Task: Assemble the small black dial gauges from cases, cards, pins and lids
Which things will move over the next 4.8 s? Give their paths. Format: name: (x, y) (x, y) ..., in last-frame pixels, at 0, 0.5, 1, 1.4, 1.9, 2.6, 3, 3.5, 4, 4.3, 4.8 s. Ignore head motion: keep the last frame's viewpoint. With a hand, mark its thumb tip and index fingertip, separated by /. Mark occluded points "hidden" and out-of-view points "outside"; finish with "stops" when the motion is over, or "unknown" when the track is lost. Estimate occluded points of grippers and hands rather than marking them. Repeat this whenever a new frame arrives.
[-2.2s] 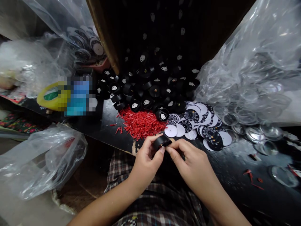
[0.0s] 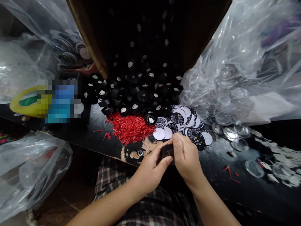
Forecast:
black gauge case with dial: (167, 153) (103, 170) hidden hidden hidden hidden hidden hidden hidden hidden hidden
black gauge case: (150, 119) (152, 118) (139, 144) (140, 142) (145, 142) (154, 147) (155, 148) (150, 155) (139, 144) (144, 139) (151, 137)
round dial card: (159, 134) (159, 134) (159, 134) (164, 134) (157, 144) (156, 148) (156, 149) (147, 146) (139, 143) (143, 139) (151, 136)
left hand: (172, 157)/(174, 141) (103, 170)/(105, 160) (137, 143)/(138, 133) (134, 141)/(139, 134) (136, 139)/(142, 131) (153, 146)/(156, 139) (154, 147)/(158, 140) (152, 162)/(157, 147) (138, 144)/(139, 135) (142, 140)/(144, 133) (153, 143)/(153, 131)
right hand: (175, 135)/(171, 147) (153, 124)/(153, 110) (147, 149)/(144, 133) (165, 134)/(167, 134) (160, 143)/(160, 137) (160, 143)/(156, 142) (158, 144)/(158, 143) (157, 156)/(154, 150) (150, 139)/(154, 145) (154, 141)/(155, 144) (156, 144)/(155, 149)

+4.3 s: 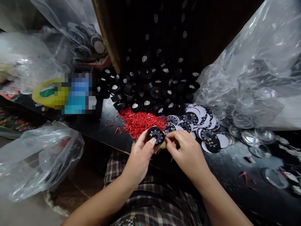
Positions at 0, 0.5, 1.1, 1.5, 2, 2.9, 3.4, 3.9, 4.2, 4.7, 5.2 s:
black gauge case: (155, 136) (163, 135) (165, 137) (165, 141) (165, 137) (174, 147) (186, 145) (177, 144) (180, 146) (181, 147) (181, 149)
round dial card: (156, 136) (164, 134) (167, 138) hidden hidden (178, 148) (193, 145) (183, 145) (187, 147) (187, 148) hidden
clear round lid: hidden hidden hidden hidden hidden (251, 148) (237, 145) (290, 177) outside outside outside
clear round lid: hidden hidden hidden hidden hidden hidden hidden hidden hidden (248, 148) (182, 147)
red pointer pin: (166, 136) (166, 141) (168, 142) (168, 143) (168, 143) (175, 148) (186, 145) (176, 144) (180, 146) (181, 147) hidden
left hand: (155, 137)/(156, 130) (166, 141)/(166, 129) (168, 144)/(167, 132) (166, 148)/(167, 135) (166, 143)/(167, 130) (170, 146)/(171, 139) (177, 139)/(185, 137) (172, 138)/(178, 138) (177, 139)/(180, 137) (177, 142)/(182, 139) (187, 152)/(185, 139)
right hand: (166, 139)/(166, 142) (169, 142)/(168, 147) (172, 144)/(171, 151) (172, 147)/(173, 157) (172, 143)/(169, 144) (239, 146)/(238, 147) (257, 152)/(245, 155) (290, 191)/(280, 192) outside/(300, 199) (267, 151)/(257, 142) (193, 148)/(184, 140)

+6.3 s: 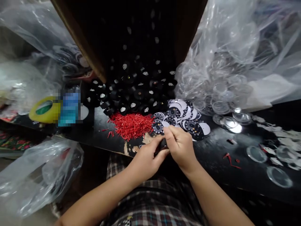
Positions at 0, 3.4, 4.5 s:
left hand: (170, 150)/(170, 136) (153, 160)/(156, 163) (133, 123)/(130, 117)
right hand: (165, 128)/(172, 143) (195, 101)/(210, 90) (158, 129)/(158, 122)

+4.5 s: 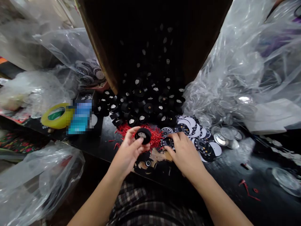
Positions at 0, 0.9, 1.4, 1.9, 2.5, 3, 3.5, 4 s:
black gauge case: (143, 136) (159, 149) (164, 152) (163, 161) (148, 156) (147, 146) (162, 151) (163, 155)
round dial card: (167, 143) (170, 146) (167, 152) (163, 162) (148, 156) (147, 145) (163, 153) hidden
red pointer pin: hidden hidden hidden hidden (160, 152) (159, 156) (164, 157) hidden
left hand: (144, 137)/(141, 130) (153, 147)/(157, 140) (164, 154)/(165, 143) (167, 167)/(169, 155) (150, 156)/(150, 149) (152, 149)/(150, 140) (165, 157)/(163, 148) (164, 163)/(164, 152)
right hand: (167, 144)/(167, 137) (177, 146)/(174, 143) (169, 150)/(169, 150) (168, 161)/(167, 154) (162, 151)/(164, 155) (164, 157)/(163, 161) (168, 157)/(168, 164) (170, 163)/(171, 171)

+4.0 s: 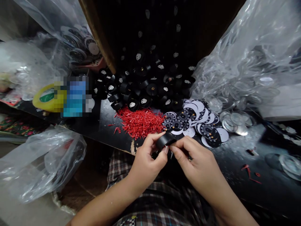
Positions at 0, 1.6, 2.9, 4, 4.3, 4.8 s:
black gauge case: (166, 140) (181, 145) (130, 163) hidden hidden hidden
black gauge case: hidden hidden hidden (137, 128) (150, 140) (154, 134)
clear round lid: hidden (241, 120) (129, 160) hidden hidden hidden
left hand: (167, 148)/(167, 137) (174, 140)/(180, 139) (130, 164)/(133, 153) (136, 138)/(135, 116) (149, 144)/(151, 135) (148, 130)/(154, 126)
right hand: (174, 147)/(174, 156) (243, 119)/(240, 115) (157, 134)/(157, 148) (155, 136)/(150, 135) (160, 135)/(158, 138) (175, 129)/(172, 125)

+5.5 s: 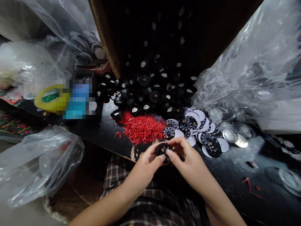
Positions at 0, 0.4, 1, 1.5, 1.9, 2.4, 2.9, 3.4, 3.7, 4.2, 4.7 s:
black gauge case: (163, 151) (150, 150) (153, 140) (151, 141) (156, 145) (148, 133) (145, 135) (158, 143) (163, 139) (165, 142) (166, 143)
round dial card: (164, 153) (150, 150) (154, 140) (151, 140) (156, 145) (148, 133) (145, 134) (159, 143) (163, 138) (166, 143) hidden
red pointer pin: hidden hidden (163, 139) (165, 142) (188, 152) (260, 197) stops
red pointer pin: hidden hidden hidden hidden hidden hidden (164, 134) (168, 143) (165, 145) (166, 147) (168, 149)
left hand: (166, 155)/(167, 143) (152, 152)/(153, 143) (154, 141)/(155, 134) (152, 140)/(154, 133) (156, 144)/(155, 133) (149, 133)/(148, 127) (146, 134)/(146, 128) (156, 142)/(159, 135) (164, 143)/(164, 134) (167, 148)/(167, 137) (168, 151)/(169, 140)
right hand: (168, 149)/(168, 146) (168, 142)/(165, 142) (165, 142)/(166, 144) (171, 145)/(169, 145) (191, 154)/(189, 157) (181, 146)/(177, 146) (166, 136)/(166, 138) (170, 146)/(170, 149) (169, 148)/(167, 152) (171, 149)/(170, 156) (173, 151)/(173, 158)

